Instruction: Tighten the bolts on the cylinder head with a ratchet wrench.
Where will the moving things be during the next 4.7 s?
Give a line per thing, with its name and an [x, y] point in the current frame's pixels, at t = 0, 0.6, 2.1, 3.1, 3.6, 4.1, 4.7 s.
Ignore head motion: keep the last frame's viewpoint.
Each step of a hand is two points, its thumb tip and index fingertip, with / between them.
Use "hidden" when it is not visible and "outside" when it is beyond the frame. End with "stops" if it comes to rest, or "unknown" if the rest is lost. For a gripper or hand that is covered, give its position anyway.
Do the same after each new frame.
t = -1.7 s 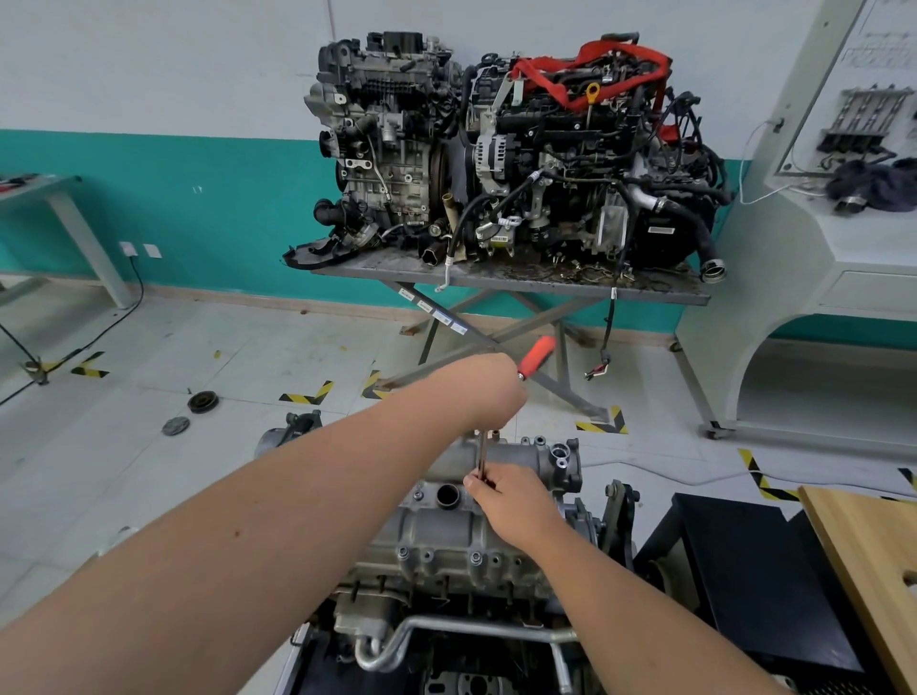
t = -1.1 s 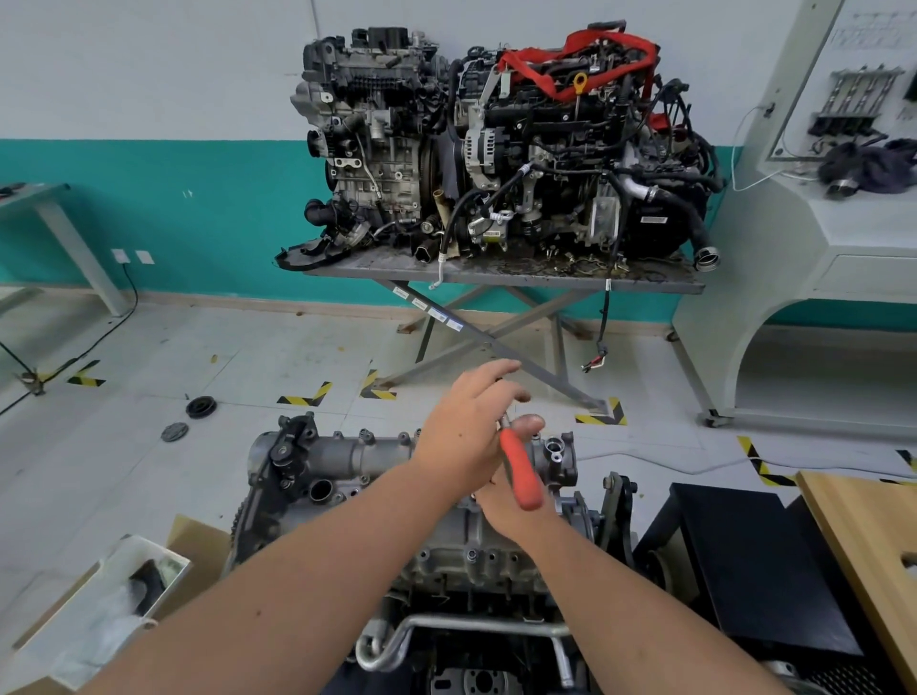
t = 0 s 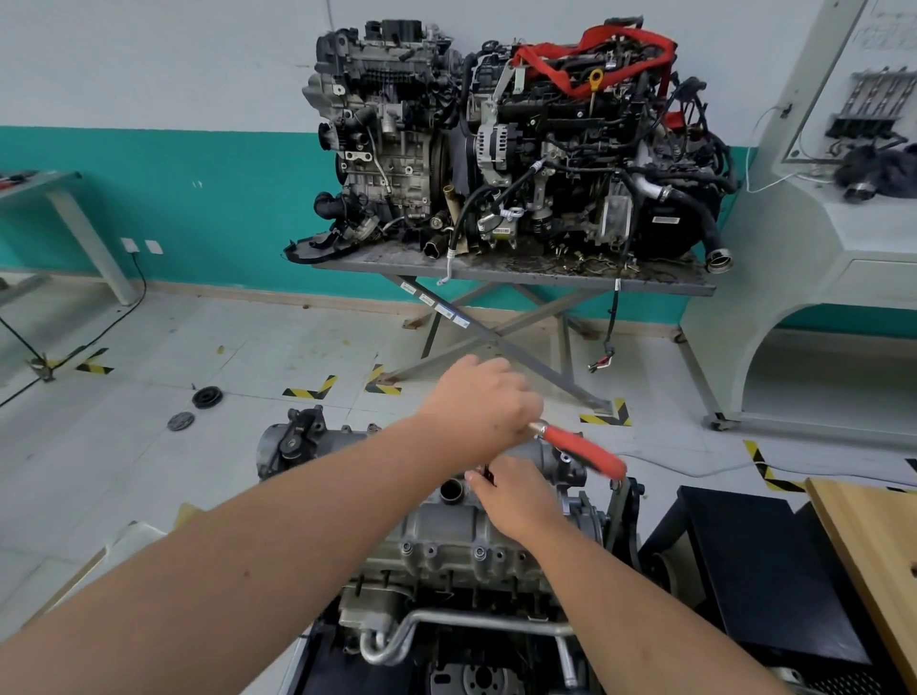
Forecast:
red-handled ratchet wrench: [559, 438] [425, 392] [441, 366] [539, 429] [529, 434] [520, 448] [454, 356]
steel extension bar with socket bit: [487, 440] [487, 431] [486, 443] [490, 468] hidden hidden [487, 440]
left hand: [543, 423]/[514, 420] [467, 358]/[508, 370] [482, 365]/[497, 376] [537, 407]/[509, 398] [541, 413]/[507, 408] [571, 411]/[569, 424] [488, 359]/[496, 373]
right hand: [473, 470]/[486, 491] [475, 466]/[487, 488] [473, 468]/[486, 495] [475, 463]/[485, 483] [477, 464]/[480, 475] [502, 484]/[494, 466] [470, 465]/[481, 481]

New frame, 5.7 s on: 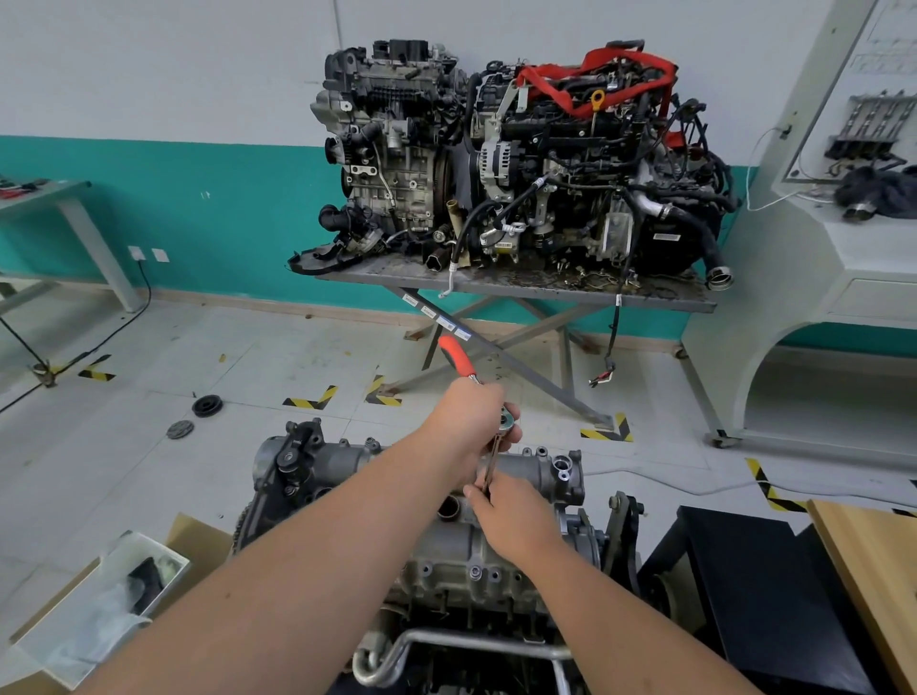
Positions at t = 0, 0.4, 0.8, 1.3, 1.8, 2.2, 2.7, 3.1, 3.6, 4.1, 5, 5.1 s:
red-handled ratchet wrench: [467, 371] [442, 386] [454, 382] [407, 398] [453, 383] [453, 384] [417, 394] [427, 389] [560, 419] [467, 457] [563, 426] [575, 471]
steel extension bar with socket bit: [491, 463] [488, 455] [491, 465] [490, 462] [489, 460] [488, 464] [480, 465] [486, 465] hidden hidden [486, 493] [487, 485]
left hand: [492, 395]/[498, 399] [472, 381]/[486, 393] [482, 389]/[491, 396] [442, 393]/[467, 403] [486, 384]/[492, 398] [495, 403]/[489, 397] [476, 403]/[500, 402] [484, 404]/[512, 401] [530, 413]/[513, 428] [487, 386]/[517, 389] [542, 433]/[518, 446] [548, 451]/[522, 452]

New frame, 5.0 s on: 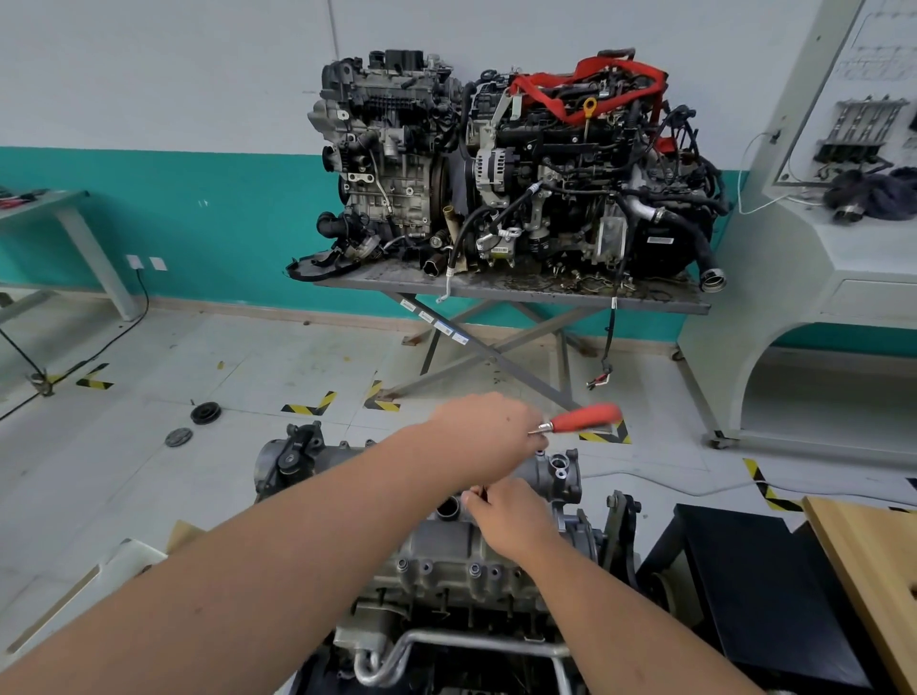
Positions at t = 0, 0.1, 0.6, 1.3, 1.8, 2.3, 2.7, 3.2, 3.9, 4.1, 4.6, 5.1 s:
red-handled ratchet wrench: [559, 424] [571, 468] [434, 422] [533, 409] [471, 462] [443, 381] [523, 398] [477, 475] [486, 380] [534, 417] [415, 437] [459, 384]
steel extension bar with socket bit: [484, 492] [486, 484] [491, 454] [480, 484] [479, 472] [479, 460] [475, 480] [474, 476] [473, 471] [473, 478] [473, 451] [470, 472]
left hand: [538, 431]/[516, 444] [545, 448]/[520, 450] [475, 389]/[512, 396] [509, 433]/[508, 450] [516, 414]/[524, 395] [477, 387]/[481, 401] [511, 407]/[491, 424] [519, 420]/[528, 407] [489, 409]/[490, 425] [509, 416]/[490, 422] [444, 387]/[482, 384] [477, 407]/[481, 424]
right hand: [469, 493]/[486, 514] [473, 491]/[482, 508] [473, 486]/[480, 505] [461, 492]/[481, 517] [471, 482]/[468, 499] stops

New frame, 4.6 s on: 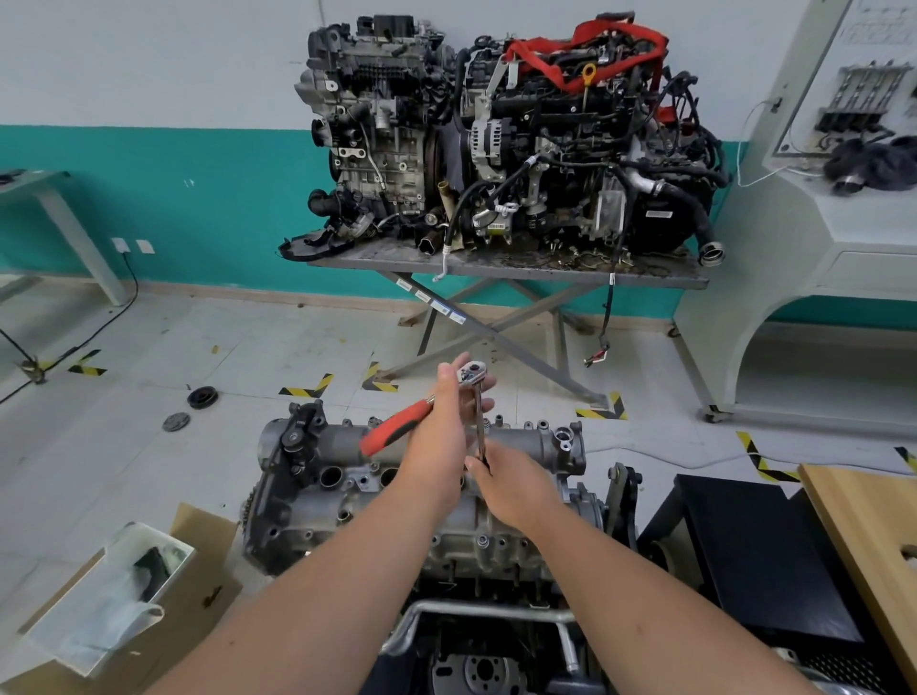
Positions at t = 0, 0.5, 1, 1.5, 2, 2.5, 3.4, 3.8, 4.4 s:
red-handled ratchet wrench: [421, 410] [464, 357] [561, 434] [425, 390] [497, 351] [548, 373] [452, 352] [555, 382] [467, 434]
steel extension bar with socket bit: [479, 424] [475, 445] [481, 433] [486, 421] [496, 441] [486, 446] [488, 433] [483, 460] hidden
left hand: [449, 360]/[488, 356] [483, 380]/[487, 396] [523, 409]/[514, 407] [460, 356]/[500, 361] [518, 359]/[518, 384] [537, 383]/[516, 399] [486, 354]/[499, 376] [533, 383]/[514, 390] [496, 370]/[511, 344]

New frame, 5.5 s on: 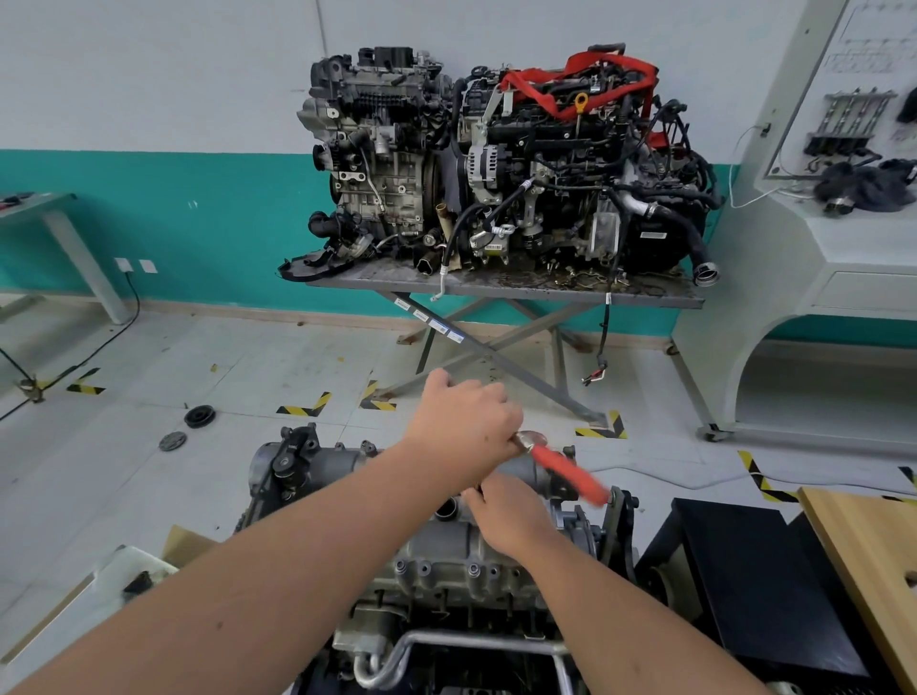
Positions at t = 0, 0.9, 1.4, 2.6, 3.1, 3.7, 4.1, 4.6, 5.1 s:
red-handled ratchet wrench: [552, 461] [493, 384] [487, 381] [523, 383] [522, 352] [526, 398] [697, 527] outside outside
steel extension bar with socket bit: hidden [479, 473] [483, 468] [495, 474] [481, 436] [486, 426] [595, 457] outside outside
left hand: [525, 422]/[493, 424] [502, 387]/[501, 424] [485, 415]/[505, 425] [505, 436]/[514, 449] [494, 458]/[481, 486] [492, 444]/[443, 462] [586, 464]/[525, 487] outside outside
right hand: [465, 485]/[476, 500] [462, 486]/[472, 495] [463, 486]/[474, 501] [499, 395]/[492, 405] [495, 361]/[489, 372] [521, 379]/[521, 417] [650, 442]/[621, 439] outside outside

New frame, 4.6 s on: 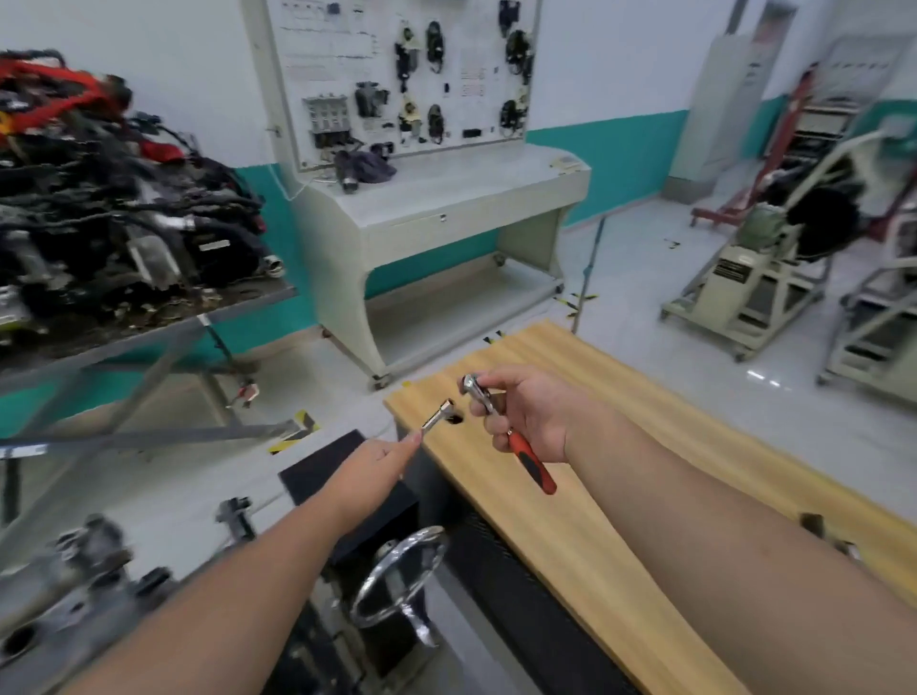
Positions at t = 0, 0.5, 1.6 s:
red-handled ratchet wrench: [513, 437] [665, 495] [605, 546]
steel extension bar with socket bit: [427, 426] [584, 469] [591, 528]
left hand: [423, 427]/[390, 470] [565, 488]/[576, 499] [569, 521]/[566, 525]
right hand: [477, 388]/[465, 392] [662, 480]/[661, 447] [614, 499]/[625, 499]

